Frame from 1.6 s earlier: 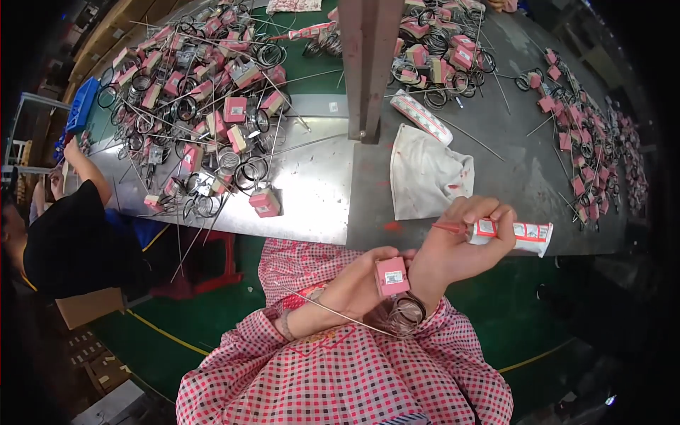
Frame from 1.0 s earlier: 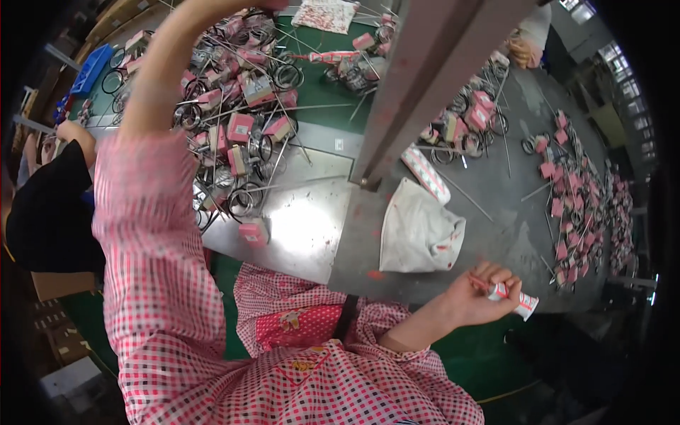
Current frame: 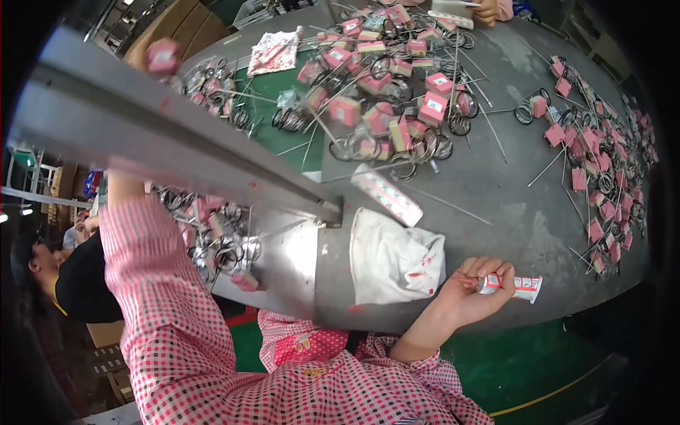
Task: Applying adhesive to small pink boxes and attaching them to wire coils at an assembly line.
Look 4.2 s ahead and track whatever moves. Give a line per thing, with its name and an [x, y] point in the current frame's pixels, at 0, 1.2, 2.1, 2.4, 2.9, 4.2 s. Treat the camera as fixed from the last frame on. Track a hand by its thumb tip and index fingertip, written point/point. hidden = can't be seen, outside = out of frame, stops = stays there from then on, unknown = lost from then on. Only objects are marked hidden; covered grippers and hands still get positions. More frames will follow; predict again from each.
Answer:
red and white adhesive tube: [510, 286] [339, 384] [297, 388] [297, 402] [321, 421] [351, 389]
pink box with wire coil: [163, 57] [275, 352] [274, 349] [276, 346] [288, 348] [311, 340]
left hand: [150, 50]/[165, 43] [255, 308]/[281, 329] [254, 308]/[284, 325] [257, 305]/[285, 322] [269, 306]/[298, 323] [319, 350]/[303, 302]
right hand: [512, 267]/[498, 273] [346, 374]/[329, 366] [283, 373]/[292, 363] [285, 392]/[294, 376] [321, 421]/[321, 398] [338, 370]/[338, 358]

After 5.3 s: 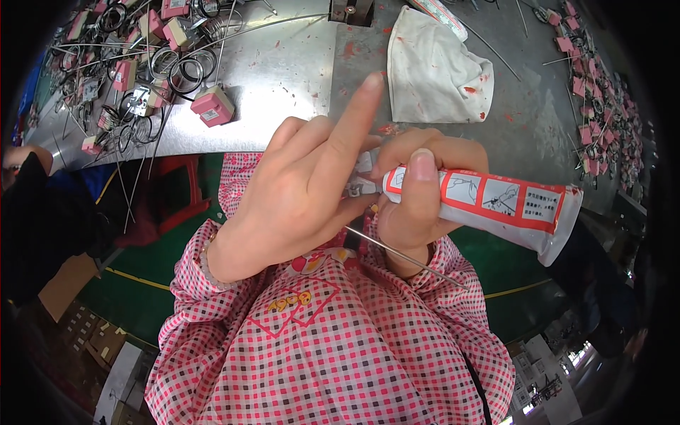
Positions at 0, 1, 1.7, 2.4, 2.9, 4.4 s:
red and white adhesive tube: [480, 199] [485, 187] [497, 168] [508, 52] [501, 48] [502, 50]
pink box with wire coil: [361, 173] [366, 165] [359, 158] hidden hidden hidden
left hand: [359, 186]/[370, 74] [360, 184]/[371, 67] [361, 181]/[354, 63] unknown
right hand: [397, 163]/[416, 154] [439, 149]/[438, 137] [494, 139]/[470, 128] [507, 43]/[496, 53] [501, 42]/[490, 52] [499, 44]/[489, 49]

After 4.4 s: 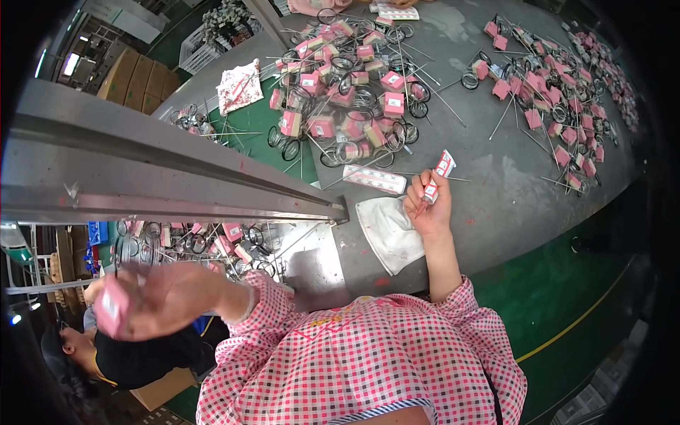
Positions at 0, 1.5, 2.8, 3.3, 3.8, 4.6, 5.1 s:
red and white adhesive tube: [439, 176] [519, 256] [523, 235] [503, 303] [504, 319] [509, 320] [545, 320]
pink box with wire coil: [113, 305] [389, 251] [393, 233] [393, 233] [393, 234] [386, 253] [395, 200]
left hand: [124, 317]/[104, 299] [333, 231]/[391, 192] [359, 231]/[389, 191] [355, 217]/[401, 195] [349, 210]/[404, 200] [337, 223]/[405, 225] [389, 220]/[377, 146]
right hand: [435, 172]/[428, 184] [549, 257]/[509, 260] [499, 221]/[481, 226] [488, 307]/[480, 274] [491, 333]/[484, 295] [518, 346]/[498, 314] [564, 331]/[539, 310]

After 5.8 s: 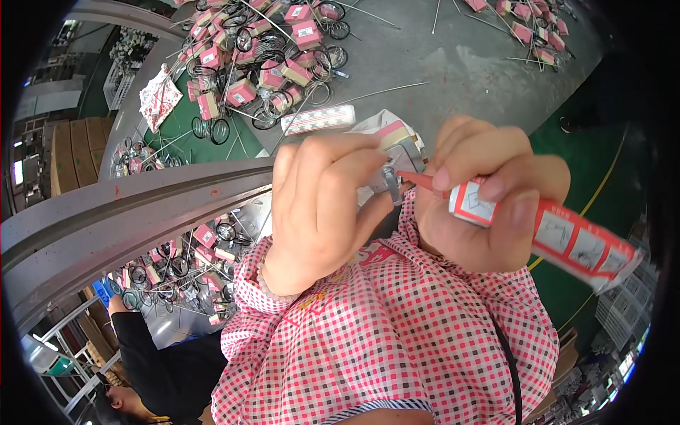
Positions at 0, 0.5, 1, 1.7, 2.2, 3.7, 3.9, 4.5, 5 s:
red and white adhesive tube: [542, 228] [524, 138] [515, 125] [511, 121] [514, 120] [508, 159] [545, 206] [452, 118] [416, 114]
pink box with wire coil: [391, 151] [385, 152] [384, 164] [386, 162] [391, 162] [385, 189] [347, 226] [118, 325] hidden
left hand: [378, 190]/[372, 151] [377, 192]/[371, 120] [379, 191]/[370, 106] [382, 191]/[371, 101] [384, 193]/[377, 104] [382, 219]/[363, 142] [344, 231]/[307, 182] [112, 328]/[115, 323] [110, 305]/[109, 297]
right hand: [531, 209]/[491, 187] [461, 110]/[452, 119] [425, 112]/[430, 121] [430, 108]/[430, 118] [431, 104]/[436, 117] [443, 143]/[436, 139] [539, 174]/[512, 176] [425, 108]/[422, 118] [401, 110]/[394, 123]

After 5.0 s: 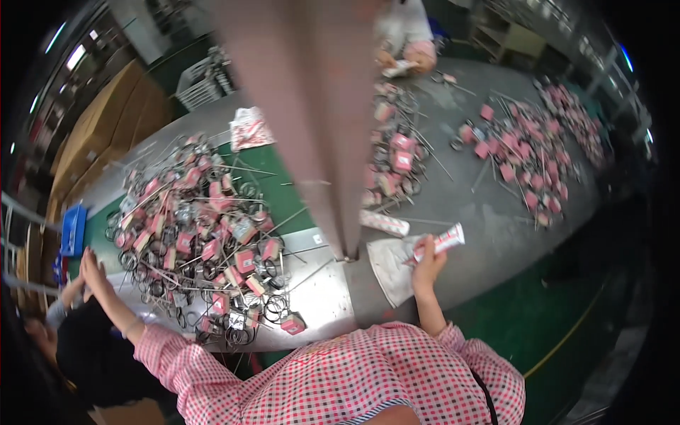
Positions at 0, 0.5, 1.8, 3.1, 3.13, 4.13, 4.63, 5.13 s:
red and white adhesive tube: [440, 242] [425, 235] [438, 235] [443, 243] [443, 242] [443, 240] [455, 260] [430, 281]
pink box with wire coil: hidden hidden hidden [248, 299] [269, 303] [321, 295] [334, 281] [355, 285]
pink box with wire coil: hidden hidden hidden [298, 333] [314, 345] hidden hidden [324, 285]
left hand: [86, 256]/[88, 249] [261, 185]/[257, 171] [275, 156]/[266, 147] [224, 315]/[229, 296] [243, 318]/[253, 299] [328, 302]/[295, 284] [328, 298]/[312, 279] [358, 297]/[346, 282]
right hand: [431, 236]/[423, 244] [411, 233]/[407, 242] [426, 228]/[423, 233] [430, 237]/[424, 246] [430, 236]/[424, 245] [429, 234]/[423, 238] [441, 248]/[435, 251] [427, 269]/[411, 267]

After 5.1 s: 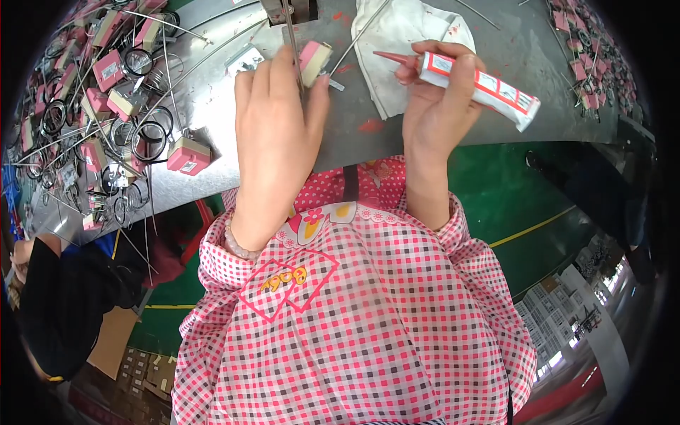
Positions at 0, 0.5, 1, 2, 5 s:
red and white adhesive tube: [478, 87] [469, 70] [488, 75] [560, 232] [562, 200]
pink box with wire coil: [313, 63] [256, 88] [195, 102] [388, 132] hidden
left hand: [319, 90]/[293, 56] [283, 96]/[237, 63] [219, 108]/[164, 52] [435, 200]/[377, 52] unknown
right hand: [478, 62]/[440, 50] [488, 61]/[461, 53] [504, 70]/[470, 49] [594, 293]/[621, 202] [588, 229]/[618, 143]

